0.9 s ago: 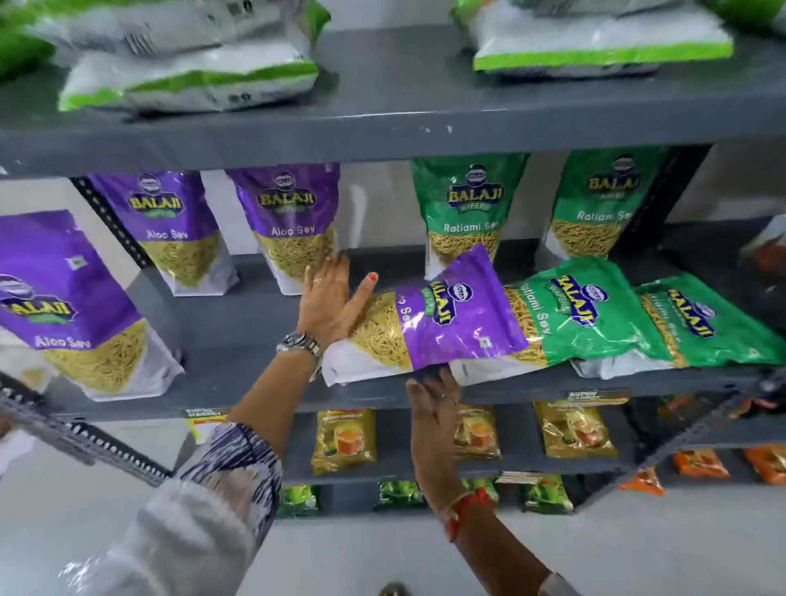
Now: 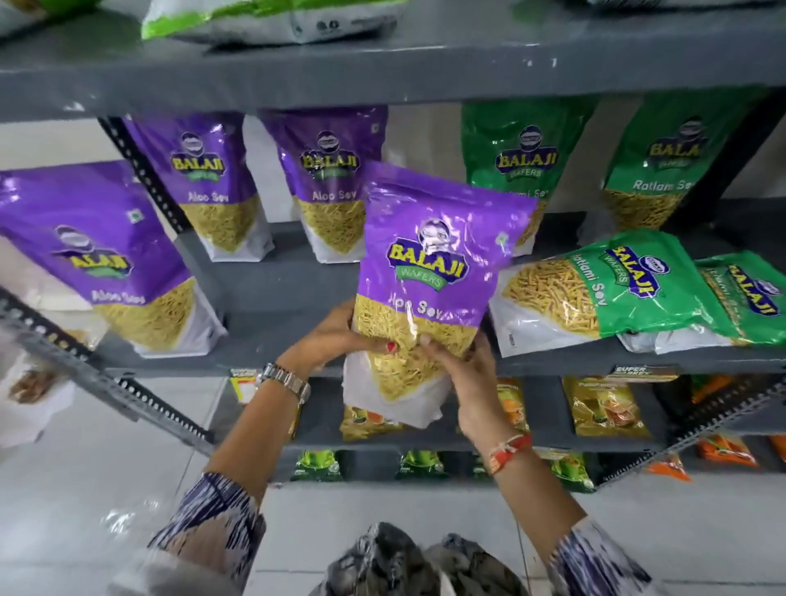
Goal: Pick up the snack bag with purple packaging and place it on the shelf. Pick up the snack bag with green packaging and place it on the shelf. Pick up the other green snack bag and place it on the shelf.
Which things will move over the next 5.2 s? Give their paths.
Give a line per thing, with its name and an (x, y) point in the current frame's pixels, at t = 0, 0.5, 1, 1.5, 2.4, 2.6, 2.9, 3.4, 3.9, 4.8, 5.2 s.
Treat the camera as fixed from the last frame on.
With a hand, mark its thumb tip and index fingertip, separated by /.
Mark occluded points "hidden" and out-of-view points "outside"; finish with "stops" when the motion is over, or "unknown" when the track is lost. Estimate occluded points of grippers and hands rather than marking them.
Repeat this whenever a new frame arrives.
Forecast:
purple Balaji Aloo Sev bag: (424, 289) (354, 298) (295, 257) (308, 264) stops
green Balaji Ratlami Sev bag: (604, 291) (604, 291) (604, 291) (604, 291) (570, 296) (572, 296) (561, 266) (529, 254) (517, 245) (520, 232) (520, 232)
left hand: (396, 352)/(396, 312) (351, 379)/(325, 332) (298, 313)/(272, 269) (311, 316)/(281, 275) (566, 263)/(552, 271) (570, 299)/(555, 298) (554, 333)/(528, 297) (515, 343)/(510, 301) (503, 314)/(482, 268) (703, 269)/(626, 278) (740, 326)/(689, 318)
right hand: (420, 347)/(442, 319) (392, 351)/(400, 323) (322, 295)/(345, 256) (338, 303)/(356, 268) (543, 309)/(590, 332) (551, 321)/(588, 310) (574, 327)/(579, 292) (551, 323)/(558, 286) (533, 305)/(548, 264) (686, 314)/(687, 349) (720, 327)/(703, 342)

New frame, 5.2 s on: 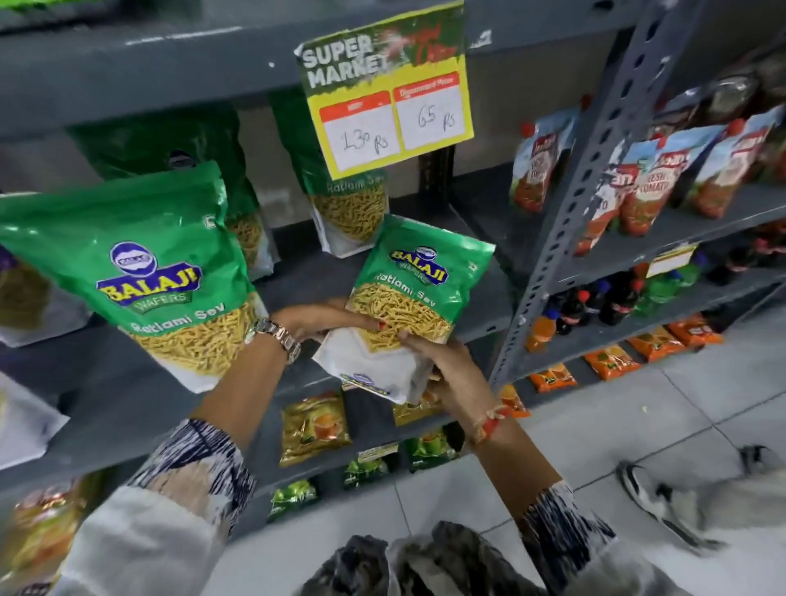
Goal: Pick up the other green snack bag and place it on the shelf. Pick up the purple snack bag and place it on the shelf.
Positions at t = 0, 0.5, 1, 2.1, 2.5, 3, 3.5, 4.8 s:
purple Balaji Aloo Sev bag: (20, 420) (20, 420) (20, 420) (20, 420) (20, 420) (20, 420) (20, 420) outside
green Balaji Ratlami Sev bag: (154, 285) (154, 285) (154, 285) (154, 285) (154, 285) (185, 318) (200, 318) (200, 318)
green Balaji Ratlami Sev bag: (403, 305) (398, 262) (377, 252) (400, 249) stops
left hand: (391, 341)/(384, 331) (394, 362)/(385, 325) (383, 330)/(360, 297) (407, 326)/(370, 290) (239, 406)/(207, 397) (178, 381)/(165, 365) (164, 405)/(154, 391) outside
right hand: (399, 336)/(411, 344) (434, 359)/(439, 313) (410, 318)/(416, 271) (412, 323)/(438, 266) (324, 391)/(336, 348) (237, 379)/(258, 322) (272, 385)/(292, 340) outside/(18, 440)

